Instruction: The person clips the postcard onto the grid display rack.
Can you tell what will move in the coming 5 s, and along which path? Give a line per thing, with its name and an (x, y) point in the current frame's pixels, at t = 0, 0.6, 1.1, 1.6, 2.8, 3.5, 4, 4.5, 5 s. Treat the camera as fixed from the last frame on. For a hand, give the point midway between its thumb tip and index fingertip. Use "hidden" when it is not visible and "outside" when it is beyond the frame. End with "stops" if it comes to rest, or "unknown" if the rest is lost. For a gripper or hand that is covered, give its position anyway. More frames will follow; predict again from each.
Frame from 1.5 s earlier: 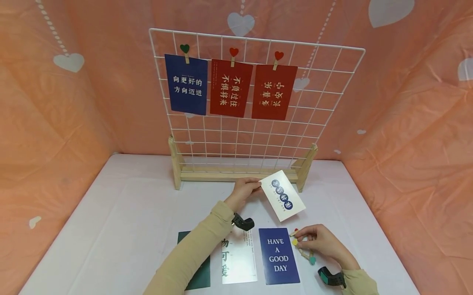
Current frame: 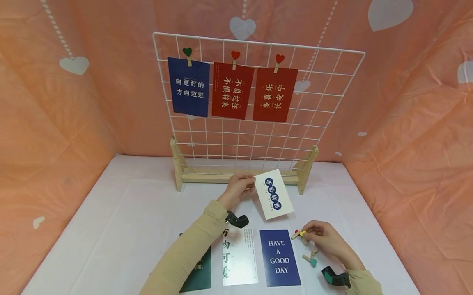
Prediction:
white postcard with blue circles: (273, 194) (268, 191) (268, 189) (273, 182) (287, 162) (296, 152) (300, 135) (303, 125) (303, 117)
yellow heart clothespin: (300, 234) (306, 220) (304, 206) (304, 191) (306, 162) (312, 151) (314, 141) (312, 128) (316, 122)
left hand: (252, 178) (249, 173) (251, 170) (256, 163) (270, 143) (280, 130) (285, 113) (289, 103) (290, 96)
right hand: (299, 233) (301, 218) (301, 204) (302, 189) (304, 159) (311, 148) (313, 137) (311, 124) (315, 118)

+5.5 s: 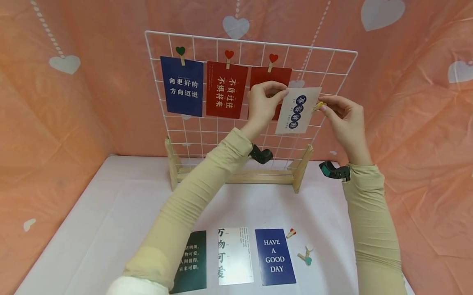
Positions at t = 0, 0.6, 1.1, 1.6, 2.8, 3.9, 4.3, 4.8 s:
white postcard with blue circles: (298, 111) (302, 103) (307, 101) (307, 100) stops
yellow heart clothespin: (318, 107) (322, 87) (326, 78) (329, 70) (322, 69) (320, 67) stops
left hand: (285, 88) (291, 80) (296, 77) (298, 74) (298, 73) (298, 71) (298, 70) (294, 73)
right hand: (318, 102) (321, 82) (326, 72) (330, 62) (324, 61) (320, 60) stops

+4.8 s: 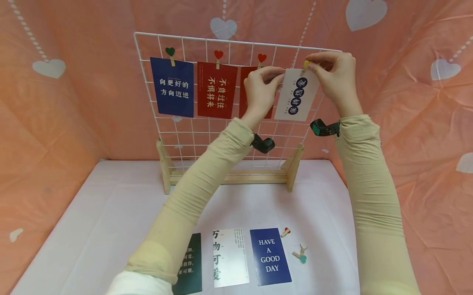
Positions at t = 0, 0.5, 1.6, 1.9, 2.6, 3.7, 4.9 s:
left hand: (283, 72) (280, 77) (257, 111) (247, 128) (219, 149) (178, 194) (164, 223)
right hand: (304, 59) (308, 59) (316, 71) (313, 82) (306, 114) (293, 174) (293, 212)

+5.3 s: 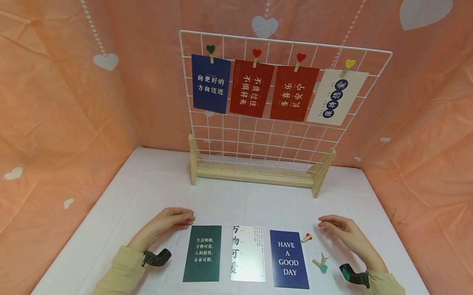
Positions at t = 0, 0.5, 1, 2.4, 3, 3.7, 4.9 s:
left hand: (188, 215) (188, 220) (188, 226) (190, 229) (189, 225) stops
right hand: (318, 222) (316, 228) (315, 230) (310, 234) (308, 237) (307, 238) (309, 233)

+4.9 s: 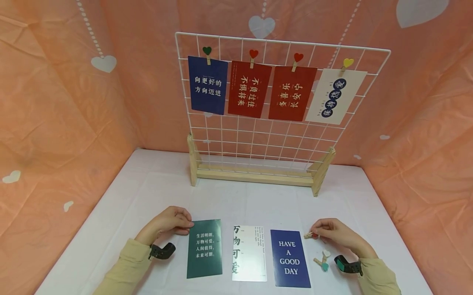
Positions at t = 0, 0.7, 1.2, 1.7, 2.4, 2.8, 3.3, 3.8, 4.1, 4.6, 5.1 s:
dark green postcard: (205, 247) (205, 245) (205, 241) (207, 228) (203, 216) (205, 204) (208, 194) (208, 184) (209, 180) (212, 171) (214, 164)
red heart clothespin: (309, 234) (309, 234) (309, 234) (310, 234) (307, 220) (299, 205) (283, 196) (270, 184) (265, 177) (253, 169) (244, 161)
left hand: (189, 224) (192, 221) (193, 220) (193, 209) (189, 197) (188, 189) (189, 179) (190, 170) (191, 165) (194, 157) (197, 149)
right hand: (310, 232) (309, 234) (309, 233) (309, 232) (306, 216) (297, 205) (282, 196) (269, 182) (263, 177) (251, 168) (242, 159)

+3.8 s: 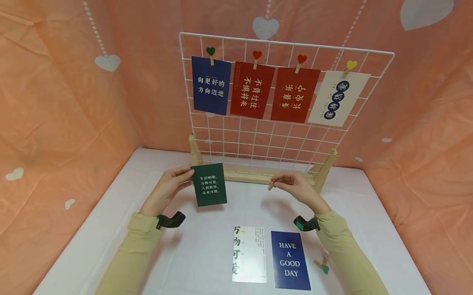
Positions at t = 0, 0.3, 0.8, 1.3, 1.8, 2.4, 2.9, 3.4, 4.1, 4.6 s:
dark green postcard: (209, 184) (210, 180) (214, 171) (216, 164) (217, 157) (216, 149) (216, 145) stops
red heart clothespin: (271, 185) (267, 178) (255, 170) (246, 161) (240, 151) (229, 140) (226, 133) (221, 128) stops
left hand: (191, 170) (193, 165) (196, 157) (199, 149) (200, 142) (199, 134) (200, 131) stops
right hand: (270, 183) (264, 178) (253, 168) (244, 160) (239, 148) (228, 137) (225, 131) (220, 124) stops

